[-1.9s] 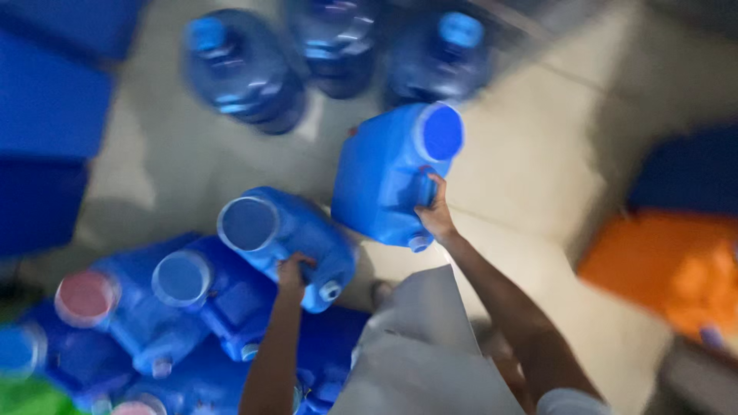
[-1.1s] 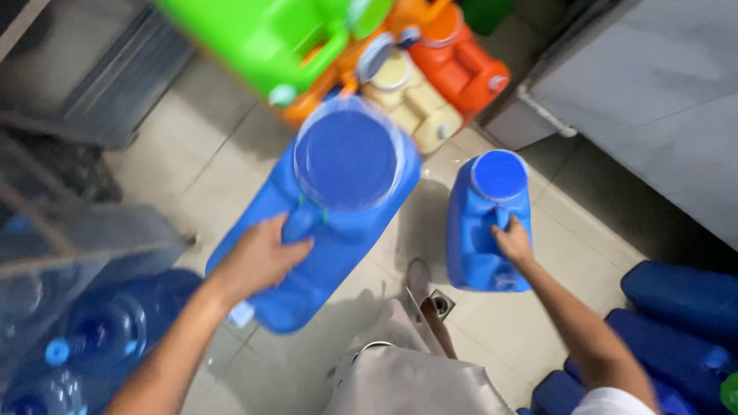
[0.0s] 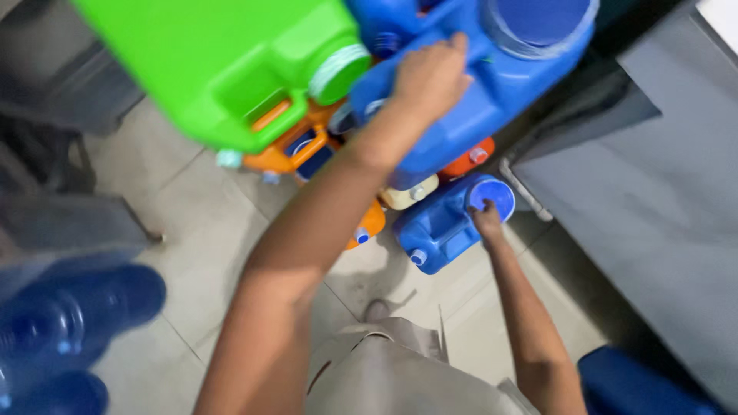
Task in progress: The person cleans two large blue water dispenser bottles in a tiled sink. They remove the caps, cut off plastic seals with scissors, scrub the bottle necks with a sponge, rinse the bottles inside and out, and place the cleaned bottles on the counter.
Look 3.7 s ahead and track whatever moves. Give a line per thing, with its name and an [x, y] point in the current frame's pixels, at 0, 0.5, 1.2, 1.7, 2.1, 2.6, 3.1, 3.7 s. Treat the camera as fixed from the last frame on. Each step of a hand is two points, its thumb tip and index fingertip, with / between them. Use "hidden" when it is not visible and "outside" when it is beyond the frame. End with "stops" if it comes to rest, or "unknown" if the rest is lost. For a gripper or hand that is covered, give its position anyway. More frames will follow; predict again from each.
blue plastic jerrycan: [479, 86] [396, 137] stops
large blue water dispenser bottle: [58, 395] [58, 395] outside outside [117, 393] [209, 209] [218, 152] [212, 157]
large blue water dispenser bottle: [75, 309] [75, 309] [50, 324] [91, 308] [161, 290] [256, 248] [236, 211] [181, 225]
left hand: [472, 79]/[461, 37] [227, 223]/[218, 200] outside outside [83, 405]/[62, 398] [198, 226]/[187, 202] [220, 145]/[190, 113] [92, 304]/[90, 297]
right hand: [462, 193]/[481, 182] [343, 218]/[341, 215] [38, 321]/[8, 301] [125, 303]/[106, 286] [206, 298]/[204, 275] [293, 273]/[290, 253] [278, 245]/[270, 222] [264, 232]/[266, 205]

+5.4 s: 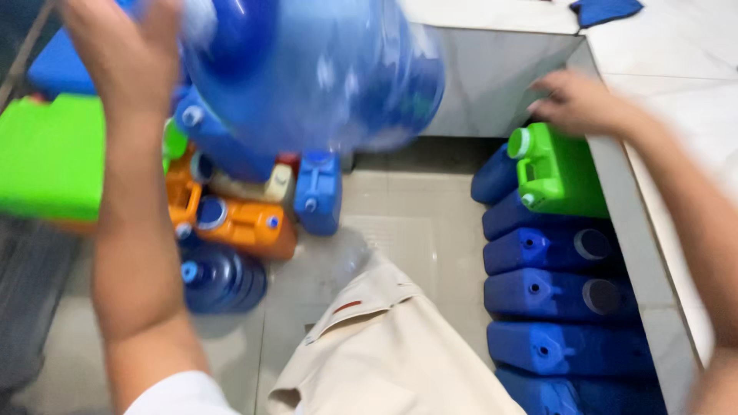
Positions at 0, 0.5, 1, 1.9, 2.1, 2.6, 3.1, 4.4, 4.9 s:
large blue water dispenser bottle: [311, 69] hidden hidden [449, 1] [433, 10] [430, 12] [431, 14] [430, 11] [425, 12]
right hand: [535, 113]/[535, 94] outside outside outside outside outside outside [459, 0]/[442, 13] [446, 13]/[449, 13]

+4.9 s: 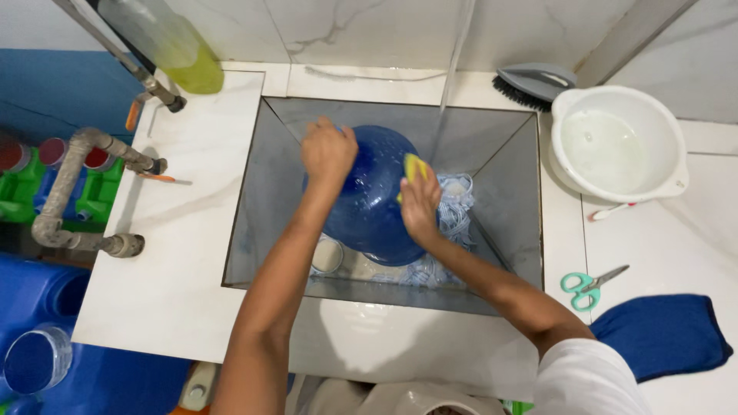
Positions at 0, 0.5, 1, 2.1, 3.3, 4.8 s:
large blue water dispenser bottle: [371, 194] [385, 191] [401, 183] [450, 219] [451, 227] [456, 230]
yellow sponge: [414, 171] [388, 189] [618, 144] stops
teal-handled scissors: [589, 286] [589, 286] [589, 286] [615, 279] [557, 297] [605, 283]
blue bottle cap: hidden hidden [402, 106] [508, 204] [523, 240] [642, 286]
plastic neck seal: hidden hidden [409, 125] [491, 214] hidden [506, 240]
left hand: [349, 128]/[331, 129] [387, 112]/[376, 109] [399, 90]/[392, 87] [523, 189]/[517, 190] [544, 213]/[524, 223] [482, 264]/[486, 259]
right hand: [406, 188]/[416, 175] [404, 186]/[398, 176] [548, 82]/[542, 71] [581, 266]/[624, 262] [554, 216]/[538, 250] [572, 262]/[582, 252]

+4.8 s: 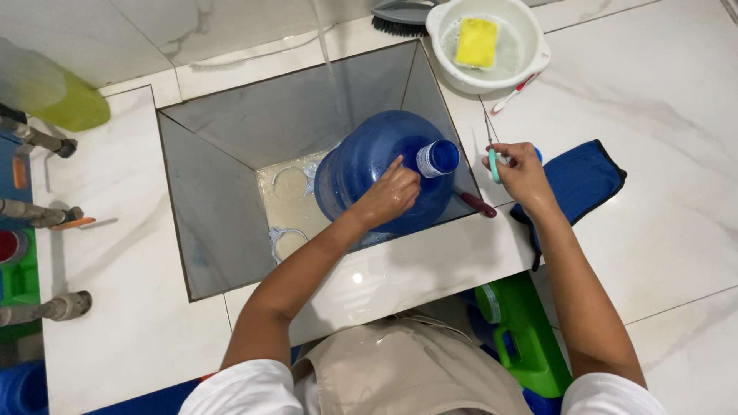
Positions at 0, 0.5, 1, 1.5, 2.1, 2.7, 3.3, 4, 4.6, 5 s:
large blue water dispenser bottle: [384, 173] [384, 175] [387, 174] [354, 166] [343, 160] [340, 165] [343, 164] [335, 172] [339, 160] [343, 154]
teal-handled scissors: [494, 156] [489, 163] [485, 187] [408, 162] [383, 156] [366, 163] [365, 118] [336, 101] [422, 123] [483, 144]
plastic neck seal: [427, 161] [427, 161] [430, 173] [364, 138] [346, 131] [345, 132] [342, 135] [325, 142] hidden hidden
left hand: [415, 192]/[416, 187] [338, 63]/[342, 80] [450, 147]/[434, 150] [374, 105]/[372, 114] [339, 96]/[341, 106] [338, 147]/[334, 125] [324, 128]/[328, 109] [310, 135]/[325, 110] [313, 89]/[325, 76] [322, 61]/[338, 55]
right hand: [482, 161]/[488, 150] [481, 176]/[495, 161] [479, 185]/[471, 207] [423, 143]/[396, 179] [402, 138]/[378, 173] [368, 137]/[368, 173] [351, 133]/[361, 118] [331, 114]/[336, 105] [427, 126]/[439, 114] [473, 98]/[480, 96]

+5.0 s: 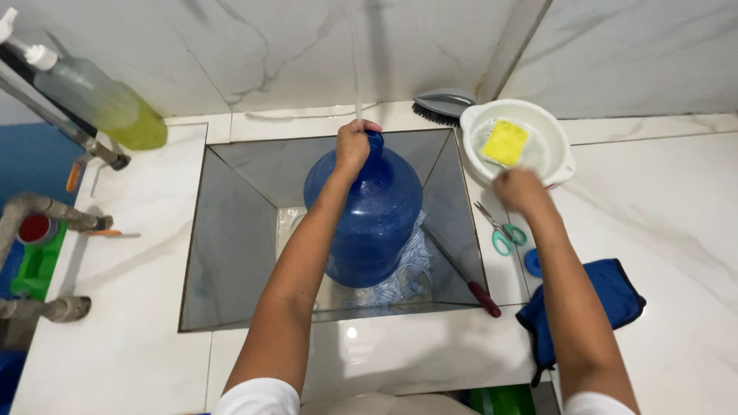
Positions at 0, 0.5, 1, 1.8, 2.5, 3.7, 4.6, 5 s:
large blue water dispenser bottle: [364, 213] [364, 211] [364, 212] [371, 211] [370, 212] [372, 211] [369, 215] [347, 188]
yellow sponge: [505, 143] [482, 108] [357, 127] [352, 117] [348, 136] [487, 157] stops
left hand: [364, 130]/[378, 127] [358, 122]/[374, 128] [334, 119]/[364, 120] [351, 128]/[369, 128] [346, 129]/[363, 130] [365, 135]/[370, 135] [376, 187]/[357, 162] [270, 206]/[260, 205]
right hand: [497, 185]/[505, 184] [473, 122]/[466, 97] [371, 116]/[360, 124] [360, 121]/[355, 107] [345, 124]/[362, 129] [445, 119]/[443, 119] [362, 143]/[383, 125] [357, 72]/[398, 44]

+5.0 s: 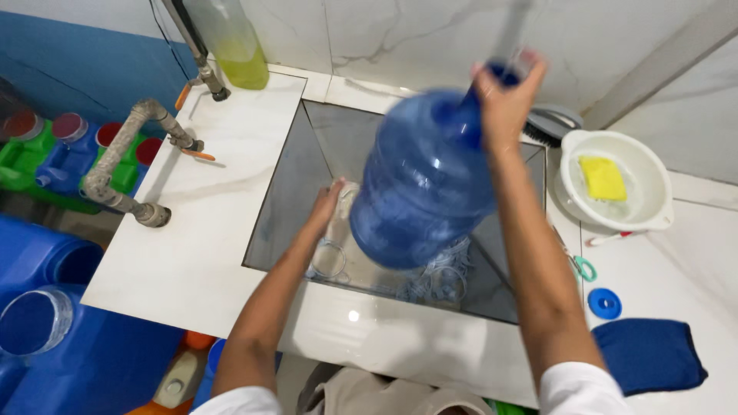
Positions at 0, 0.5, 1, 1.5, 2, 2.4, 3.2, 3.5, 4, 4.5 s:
large blue water dispenser bottle: [427, 175] [423, 115] [428, 157] [426, 166] [411, 187] [387, 212] [476, 177] [417, 176] [404, 190] [410, 159]
left hand: [338, 173]/[326, 170] [291, 170]/[316, 177] [264, 148]/[311, 150] [289, 126]/[311, 132] [301, 150]/[316, 165] [404, 198]/[394, 158] [334, 156]/[368, 164] [297, 147]/[330, 153] [292, 167]/[319, 173] [288, 160]/[315, 164]
right hand: [478, 66]/[527, 47] outside [676, 82]/[653, 87] [650, 163]/[620, 161] [565, 145]/[559, 156] [373, 159]/[391, 166] [721, 183]/[711, 183] [592, 192]/[578, 194] [569, 201]/[558, 205] [583, 193]/[572, 197]

